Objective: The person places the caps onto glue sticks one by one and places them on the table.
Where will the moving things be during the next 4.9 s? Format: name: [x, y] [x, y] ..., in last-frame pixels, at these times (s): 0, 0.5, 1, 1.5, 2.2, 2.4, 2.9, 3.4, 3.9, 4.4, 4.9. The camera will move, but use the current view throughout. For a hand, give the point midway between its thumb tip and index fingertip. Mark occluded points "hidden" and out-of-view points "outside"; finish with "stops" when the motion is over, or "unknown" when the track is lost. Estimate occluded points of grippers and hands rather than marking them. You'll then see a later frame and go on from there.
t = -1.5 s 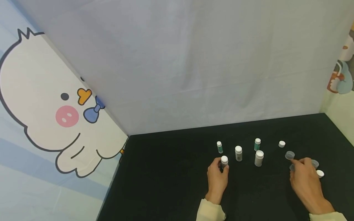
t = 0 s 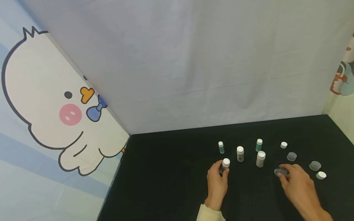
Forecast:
white glue stick: [225, 165] [225, 171] [226, 174] [227, 176] [227, 177] [228, 177] [228, 179] [227, 178] [223, 178] [212, 173] [202, 171]
clear plastic cap: [280, 173] [263, 170] [250, 170] [243, 171] [238, 172] [236, 173] [234, 175] [232, 175] [226, 175] [216, 168] [205, 164]
left hand: [221, 162] [222, 167] [223, 171] [224, 173] [224, 174] [225, 174] [225, 176] [224, 178] [219, 179] [210, 171] [198, 169]
right hand: [270, 167] [255, 166] [243, 166] [237, 167] [232, 168] [231, 168] [228, 169] [226, 170] [221, 171] [210, 164] [200, 161]

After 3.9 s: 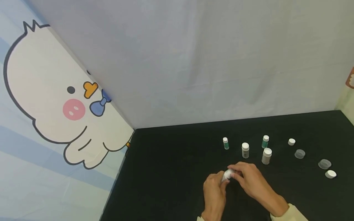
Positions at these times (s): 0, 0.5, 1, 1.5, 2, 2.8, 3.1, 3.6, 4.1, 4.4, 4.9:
white glue stick: [226, 176] [215, 171] [205, 169] [196, 168] [191, 169] [187, 168] [187, 168] stops
clear plastic cap: [230, 173] [219, 165] [209, 160] [200, 159] [195, 160] [189, 161] stops
left hand: [223, 176] [213, 168] [201, 165] [195, 165] [189, 166] [185, 167] [185, 168] [185, 167] [188, 164] [192, 163] [199, 162]
right hand: [225, 168] [214, 161] [204, 157] [195, 158] [190, 158] [185, 159] [185, 159] [186, 159] [194, 159] [199, 161] [209, 163]

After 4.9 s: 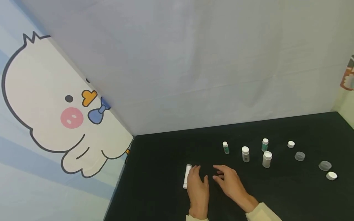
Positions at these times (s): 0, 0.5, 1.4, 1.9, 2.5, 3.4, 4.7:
left hand: [199, 167] [205, 166] [217, 167] [223, 165] [229, 164] [232, 157] [239, 151]
right hand: [209, 168] [219, 170] [237, 170] [249, 169] [263, 168] [287, 158] [290, 150]

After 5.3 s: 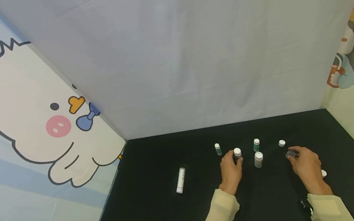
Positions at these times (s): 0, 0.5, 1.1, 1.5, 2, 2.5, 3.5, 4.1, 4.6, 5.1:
white glue stick: [237, 155] [235, 156] [234, 162] [232, 166] [232, 171] [231, 173] [228, 180] [227, 184] [226, 185] [222, 185]
clear plastic cap: [291, 154] [291, 155] [288, 160] [285, 163] [276, 168] [254, 169] [238, 173] [234, 175] [231, 178] [224, 179]
left hand: [233, 153] [231, 154] [230, 160] [229, 163] [228, 169] [227, 171] [225, 176] [224, 181] [224, 182] [220, 184]
right hand: [281, 150] [282, 151] [279, 155] [278, 157] [269, 163] [249, 163] [232, 168] [227, 170] [224, 173] [218, 174]

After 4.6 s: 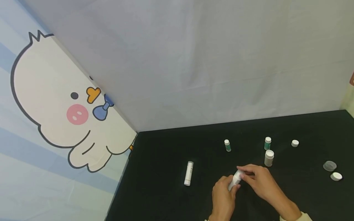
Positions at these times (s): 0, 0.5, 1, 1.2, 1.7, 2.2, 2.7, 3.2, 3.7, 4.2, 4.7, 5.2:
white glue stick: [235, 180] [229, 181] [222, 179] [220, 177] [213, 174] [207, 173] [202, 173] [201, 172] [200, 172] [200, 172] [200, 172] [201, 175]
clear plastic cap: [240, 174] [233, 174] [226, 171] [224, 170] [217, 166] [210, 165] [204, 166] stops
left hand: [232, 178] [228, 180] [221, 177] [220, 176] [210, 174] [203, 176] [199, 175] [199, 176] [199, 176] [197, 173] [199, 171] [204, 169]
right hand: [233, 169] [226, 170] [220, 167] [217, 167] [211, 163] [205, 163] [199, 165] [198, 164] [197, 164] [197, 164] [202, 163] [211, 161]

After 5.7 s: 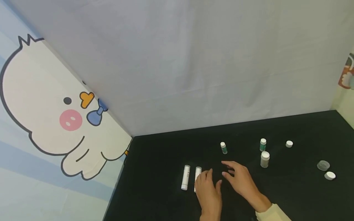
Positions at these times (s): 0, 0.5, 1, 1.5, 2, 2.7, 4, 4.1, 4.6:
left hand: [211, 170] [218, 170] [222, 169] [227, 169] [232, 168] [240, 166] [251, 160] [251, 159] [255, 156]
right hand: [218, 165] [228, 168] [236, 169] [245, 169] [255, 169] [274, 167] [311, 159] [314, 159] [315, 159]

